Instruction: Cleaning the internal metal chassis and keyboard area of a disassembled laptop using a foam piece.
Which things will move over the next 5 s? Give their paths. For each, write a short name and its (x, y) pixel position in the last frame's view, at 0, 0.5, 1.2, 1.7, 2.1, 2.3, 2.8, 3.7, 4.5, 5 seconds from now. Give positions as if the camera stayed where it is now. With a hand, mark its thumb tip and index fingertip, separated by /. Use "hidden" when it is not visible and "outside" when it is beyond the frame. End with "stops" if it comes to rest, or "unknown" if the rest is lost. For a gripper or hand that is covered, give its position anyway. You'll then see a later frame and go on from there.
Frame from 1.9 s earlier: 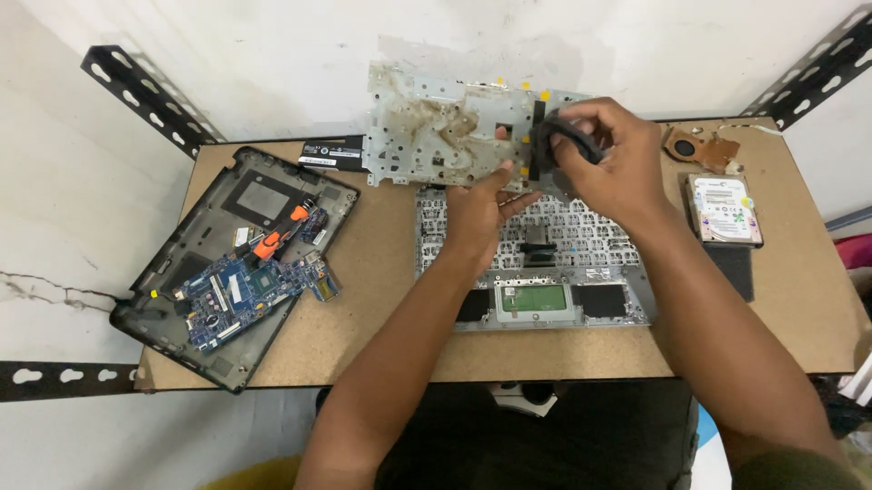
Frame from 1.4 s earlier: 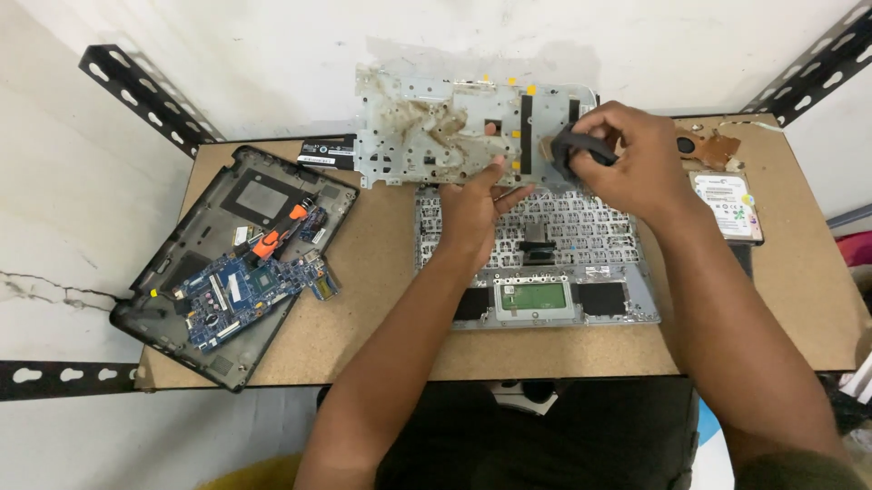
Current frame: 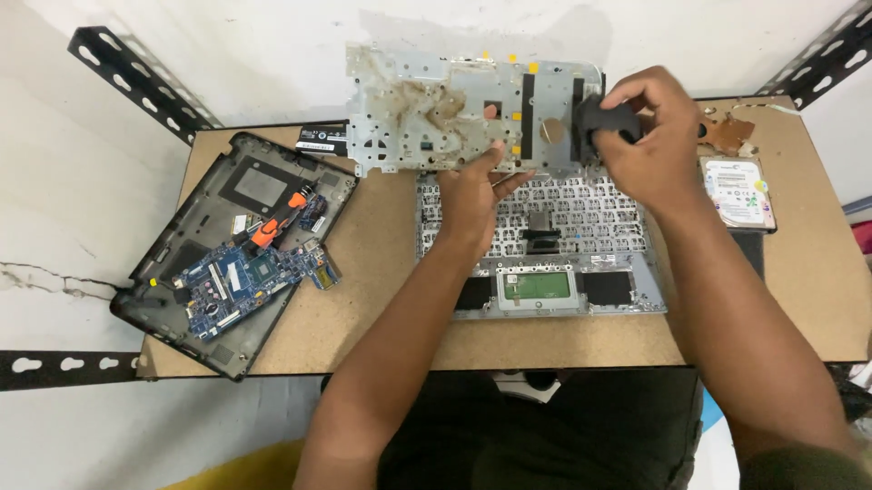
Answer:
perforated metal chassis plate: (473, 114) (477, 113) (498, 115) (507, 115) (511, 117) (515, 117) (502, 119) (433, 118) (443, 117) (399, 114)
small black foam piece: (605, 121) (610, 103) (641, 92) (652, 90) (627, 84) (629, 86) (704, 57) (681, 93) (634, 110) (605, 120)
left hand: (504, 146)/(490, 125) (502, 146)/(496, 130) (516, 153)/(516, 141) (521, 157)/(523, 154) (525, 164)/(533, 161) (532, 163)/(527, 142) (520, 157)/(495, 126) (468, 137)/(457, 131) (477, 140)/(465, 128) (436, 128)/(416, 150)
right hand: (610, 125)/(612, 107) (603, 108)/(610, 85) (621, 88)/(644, 91) (632, 89)/(658, 84) (603, 89)/(614, 85) (606, 94)/(618, 94) (692, 66)/(704, 24) (668, 90)/(689, 86) (671, 74)/(673, 121) (619, 117)/(601, 118)

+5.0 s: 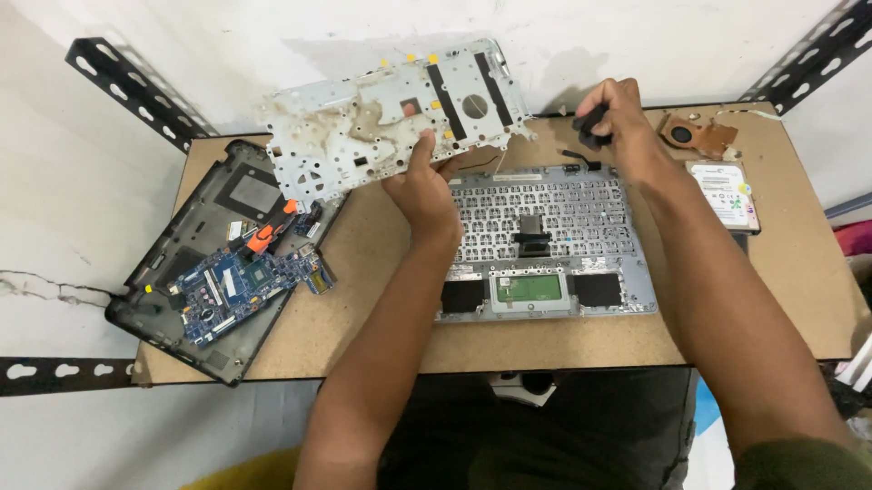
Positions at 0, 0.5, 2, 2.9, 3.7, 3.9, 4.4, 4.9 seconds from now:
perforated metal chassis plate: (392, 120) (388, 118) (416, 109) (360, 173) (355, 212) stops
small black foam piece: (593, 125) (542, 178) (505, 169) (514, 162) (475, 199) (465, 217) (473, 197) (487, 232)
left hand: (428, 133)/(409, 155) (422, 141)/(398, 152) (440, 126)/(431, 143) (354, 163)/(359, 149) (336, 192)/(324, 180) (342, 189)/(308, 181) (327, 196)/(309, 186) (330, 194)/(317, 184)
right hand: (606, 121)/(589, 123) (553, 198)/(537, 180) (517, 175)/(531, 137) (522, 166)/(534, 146) (484, 203)/(489, 177) (471, 217)/(471, 195) (482, 192)/(488, 164) (496, 224)/(490, 200)

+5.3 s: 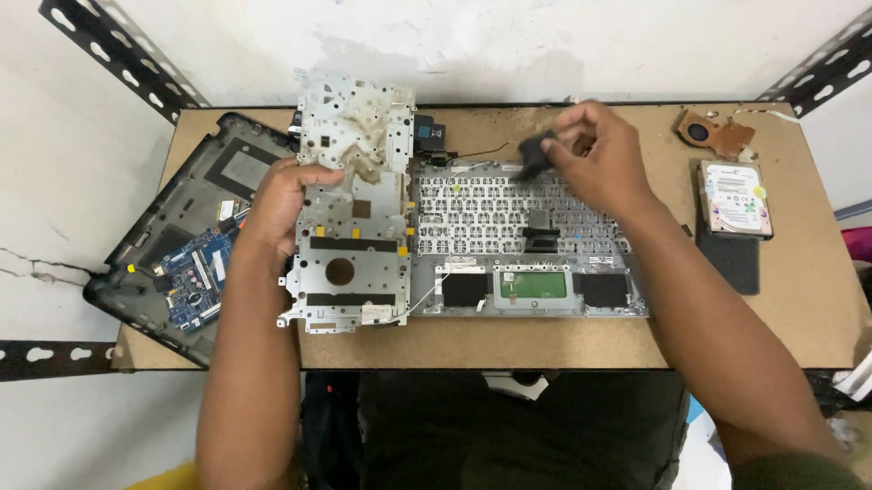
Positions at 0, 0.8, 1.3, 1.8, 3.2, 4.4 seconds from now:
small black foam piece: (535, 155) (519, 159) (572, 155) (579, 159) (598, 164) (626, 148)
left hand: (330, 178)/(320, 167) (330, 178)/(327, 166) (343, 176)/(342, 179) stops
right hand: (550, 151)/(560, 131) (529, 154)/(538, 133) (590, 142)/(595, 131) (599, 143)/(605, 132) (612, 146)/(614, 133) (651, 123)/(650, 119)

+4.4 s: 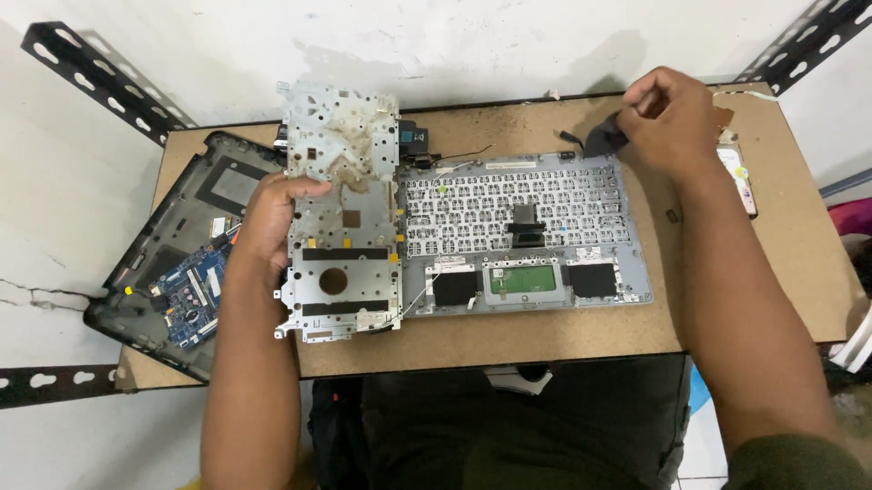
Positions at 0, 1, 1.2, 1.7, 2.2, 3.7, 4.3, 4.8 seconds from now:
small black foam piece: (606, 137) (565, 154) (571, 131) (547, 159) (555, 126) (531, 125) (515, 151) (537, 137)
right hand: (628, 111)/(627, 107) (580, 138)/(584, 126) (586, 107)/(599, 105) (555, 141)/(564, 134) (574, 118)/(580, 115) (557, 132)/(545, 127) (532, 159)/(537, 148) (549, 156)/(546, 134)

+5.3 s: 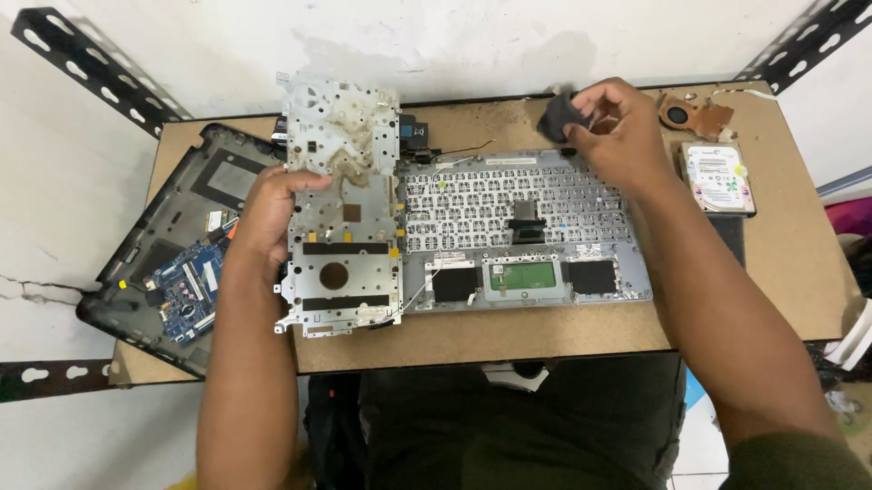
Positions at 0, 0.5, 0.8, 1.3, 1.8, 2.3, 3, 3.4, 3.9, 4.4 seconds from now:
small black foam piece: (561, 117) (556, 128) (556, 120) (552, 114) (536, 125) (531, 139) (494, 147) (509, 138) (503, 138) (521, 142)
right hand: (570, 135)/(573, 114) (562, 144)/(567, 128) (570, 137)/(575, 84) (553, 132)/(564, 99) (543, 144)/(554, 108) (539, 159)/(542, 126) (515, 153)/(500, 137) (530, 149)/(508, 139) (528, 149)/(511, 138) (547, 153)/(525, 142)

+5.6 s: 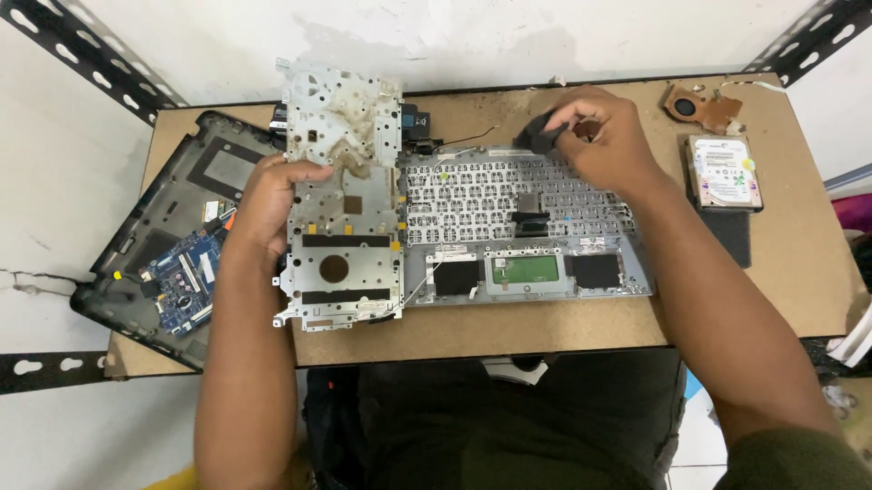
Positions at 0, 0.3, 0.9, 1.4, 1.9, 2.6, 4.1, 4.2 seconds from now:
small black foam piece: (541, 133) (535, 148) (542, 142) (566, 108) (558, 125) (549, 121) (574, 116) (572, 113)
right hand: (555, 133)/(546, 135) (552, 139)/(544, 146) (539, 158)/(534, 136) (557, 115)/(558, 83) (539, 137)/(543, 108) (526, 138)/(532, 112) (560, 127)/(562, 97) (554, 124)/(560, 102)

